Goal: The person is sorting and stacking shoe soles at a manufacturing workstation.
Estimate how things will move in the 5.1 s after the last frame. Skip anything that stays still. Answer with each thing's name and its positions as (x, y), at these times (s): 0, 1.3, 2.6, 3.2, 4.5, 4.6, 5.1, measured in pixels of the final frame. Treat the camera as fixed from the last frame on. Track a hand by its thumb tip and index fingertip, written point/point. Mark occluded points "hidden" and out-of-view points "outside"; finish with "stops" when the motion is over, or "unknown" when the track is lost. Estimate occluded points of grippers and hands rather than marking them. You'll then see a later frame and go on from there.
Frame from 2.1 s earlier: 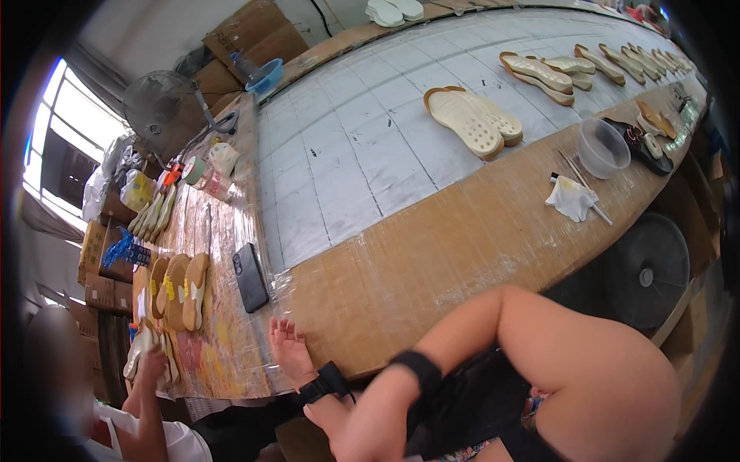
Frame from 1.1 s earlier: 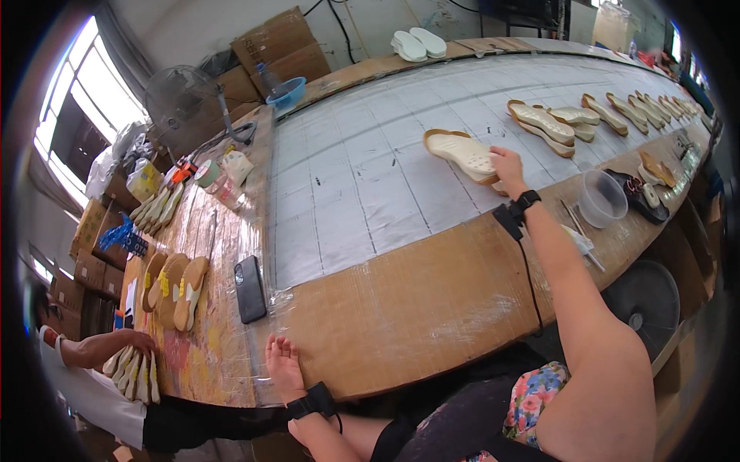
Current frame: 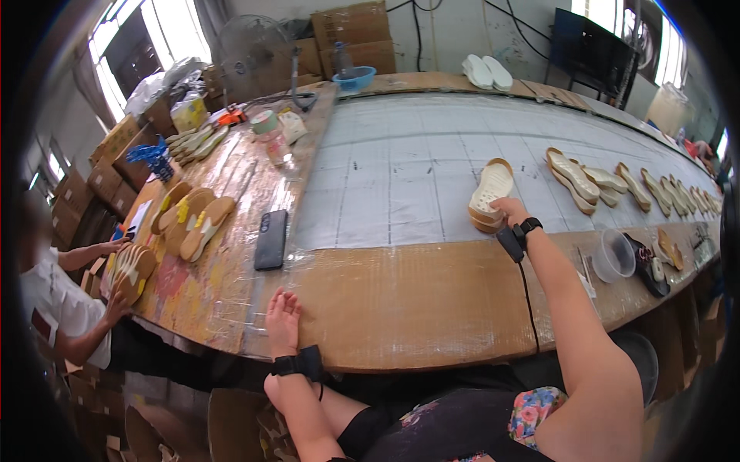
pair of white and tan shoe soles: (490, 194) (344, 312) (360, 338) (350, 318) (197, 210) stops
thin blue-tipped pen refill: hidden (416, 322) (438, 327) (415, 342) (321, 277) (320, 279) (313, 279)
left hand: (279, 298)/(280, 289) (322, 314)/(341, 290) (367, 355)/(375, 328) (346, 327)/(342, 310) (240, 399)/(241, 386) (239, 408)/(240, 394) (287, 394)/(296, 389)
right hand: (491, 202)/(491, 200) (387, 358)/(402, 265) (408, 335)/(398, 296) (398, 377)/(389, 314) (304, 281)/(300, 271) stops

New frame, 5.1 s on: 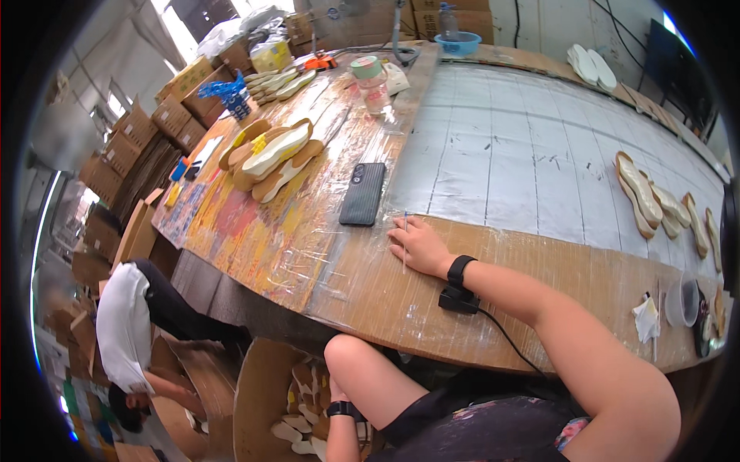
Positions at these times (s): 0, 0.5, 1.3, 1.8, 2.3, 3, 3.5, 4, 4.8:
thin blue-tipped pen refill: (405, 245) (404, 242) (403, 241) (402, 241) (400, 236) (444, 262) stops
left hand: (340, 358)/(351, 355) (353, 374)/(363, 371) (361, 374)/(370, 372) (358, 377)/(368, 375) (305, 326)/(296, 318) (425, 270)/(426, 267) (435, 272)/(435, 268) stops
right hand: (396, 246)/(395, 234) (395, 246)/(394, 233) (394, 246)/(393, 233) (393, 247)/(393, 233) (393, 245)/(393, 234) (433, 265)/(429, 259) (442, 267)/(432, 259) stops

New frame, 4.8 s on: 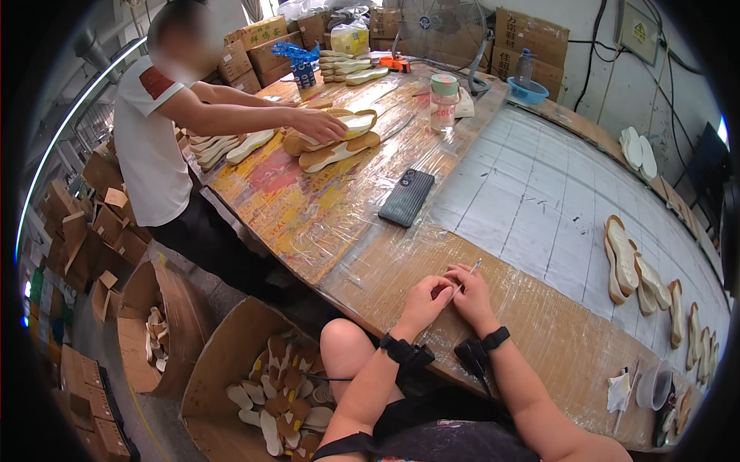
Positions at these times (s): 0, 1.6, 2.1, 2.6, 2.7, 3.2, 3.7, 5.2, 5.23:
thin blue-tipped pen refill: (465, 281) (575, 361) (579, 370) (582, 377) (580, 370) (512, 279) (521, 277) (510, 282) (510, 282)
right hand: (454, 285)/(449, 277) (650, 417)/(666, 401) unknown

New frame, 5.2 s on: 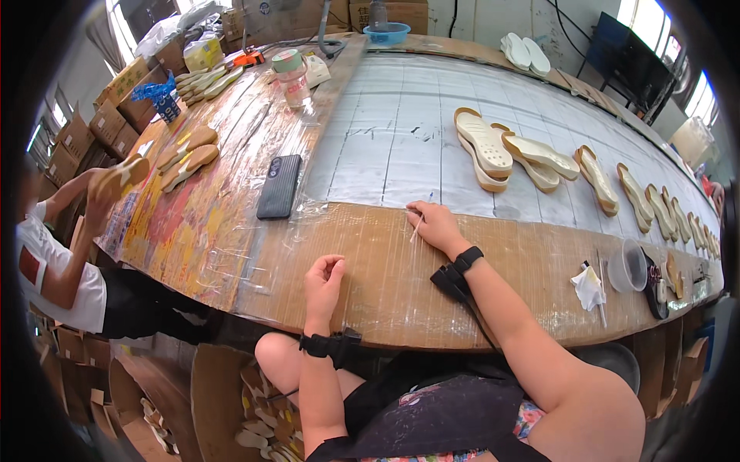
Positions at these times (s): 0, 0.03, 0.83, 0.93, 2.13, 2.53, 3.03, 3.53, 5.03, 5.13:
pair of white and tan shoe soles: (482, 148) (482, 148) (471, 142) (469, 142) (477, 252) (492, 292) (489, 295) (464, 277) (530, 271) (530, 271)
pair of white and tan shoe soles: (540, 159) (540, 159) (540, 159) (540, 159) (540, 159) (540, 159) (540, 159) (540, 159) (431, 190) (435, 238)
thin blue-tipped pen refill: (417, 225) (417, 225) hidden hidden (475, 278) (515, 316) (501, 314) (467, 292) hidden hidden
left hand: (341, 262)/(343, 259) (342, 262)/(343, 259) (351, 268)/(350, 267) (352, 268)/(349, 266) (344, 243)/(358, 214) (358, 265)/(377, 232) (408, 291)/(416, 266) (404, 284)/(397, 258) (416, 263)/(390, 230) (397, 255)/(397, 225)
right hand: (410, 214)/(411, 206) (410, 214)/(411, 207) (499, 149)/(496, 156) (488, 156)/(487, 157) (443, 292)/(482, 212) (491, 338)/(478, 256) (481, 313)/(466, 261) (459, 270)/(442, 251) (507, 214)/(475, 197) (507, 251)/(490, 197)

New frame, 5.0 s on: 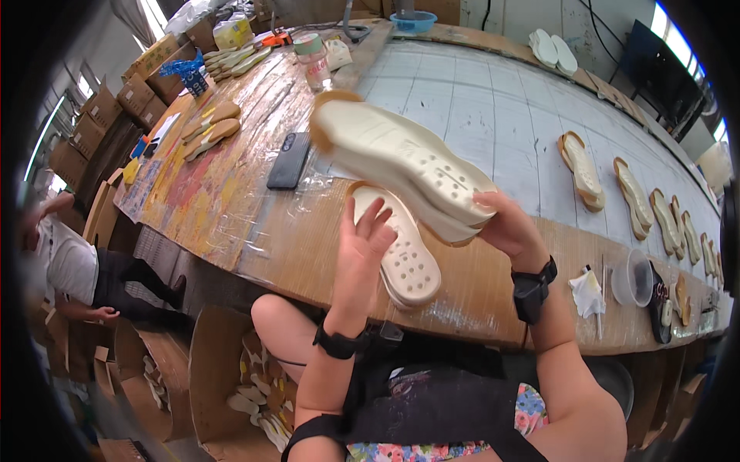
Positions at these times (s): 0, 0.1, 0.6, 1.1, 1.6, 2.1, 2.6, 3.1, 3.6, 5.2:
pair of white and tan shoe soles: (405, 165) (383, 199) (369, 261) (387, 260) (407, 229) (425, 221) (446, 299) stops
pair of white and tan shoe soles: (582, 171) (582, 171) (582, 171) (582, 171) (582, 171) (573, 163) (561, 159) (378, 215) (362, 235) (347, 251)
thin blue-tipped pen refill: hidden hidden (452, 310) (448, 290) hidden hidden hidden (520, 207) (491, 278) (518, 293)
left hand: (382, 227)/(370, 199) (362, 217)/(373, 194) (336, 249)/(372, 224) (367, 279)/(394, 261) (369, 237)/(357, 214) (393, 242)/(375, 217) (355, 254)/(326, 224) (340, 227)/(366, 191) (312, 260)/(331, 224) (343, 268)/(360, 249)
right hand: (480, 194)/(456, 178) (467, 225)/(462, 176) (427, 321)/(431, 247) (427, 282)/(421, 230) (516, 193)/(506, 189) (594, 181)/(593, 179) (566, 172)/(562, 174) (479, 200)/(479, 149) (451, 238)/(470, 163) (482, 285)/(473, 245)

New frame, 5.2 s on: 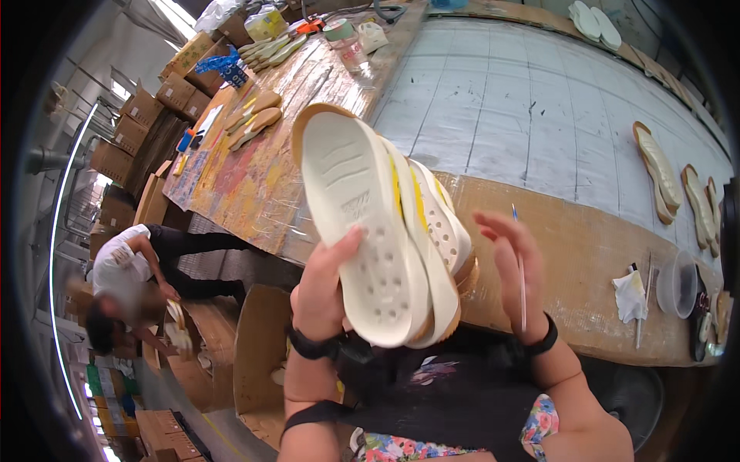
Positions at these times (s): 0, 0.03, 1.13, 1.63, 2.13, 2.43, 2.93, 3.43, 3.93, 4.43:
pair of white and tan shoe soles: (465, 268) (465, 268) (418, 243) (368, 205) (264, 124) (273, 132) (273, 132) (273, 132) (273, 132) hidden
pair of white and tan shoe soles: (442, 225) (442, 225) (383, 253) (366, 208) (258, 113) (264, 117) (264, 117) hidden hidden hidden
pair of white and tan shoe soles: (370, 225) (378, 220) (346, 268) (350, 204) (252, 98) (253, 99) (253, 99) hidden hidden hidden
pair of white and tan shoe soles: (656, 171) (656, 171) (656, 171) (656, 171) (656, 171) (656, 171) (656, 171) (630, 160) (629, 163) (615, 147)
thin blue-tipped pen refill: (520, 271) (518, 259) hidden hidden hidden (347, 168) hidden hidden hidden hidden
left hand: (351, 239)/(373, 223) (361, 231)/(383, 218) (330, 262)/(347, 250) (260, 225)/(294, 198) (291, 213)/(293, 211) (305, 209)/(306, 206) (312, 207)/(314, 201) (299, 216)/(300, 210) (300, 215)/(301, 207) (308, 207)/(312, 201)
right hand: (483, 260)/(477, 221) (495, 233)/(486, 206) (399, 243)/(397, 233) (380, 207)/(371, 209) (269, 122)/(278, 128) (325, 165)/(327, 168) (580, 164)/(580, 163) (654, 183)/(659, 190) (639, 206)/(648, 200) (624, 154)/(613, 159)

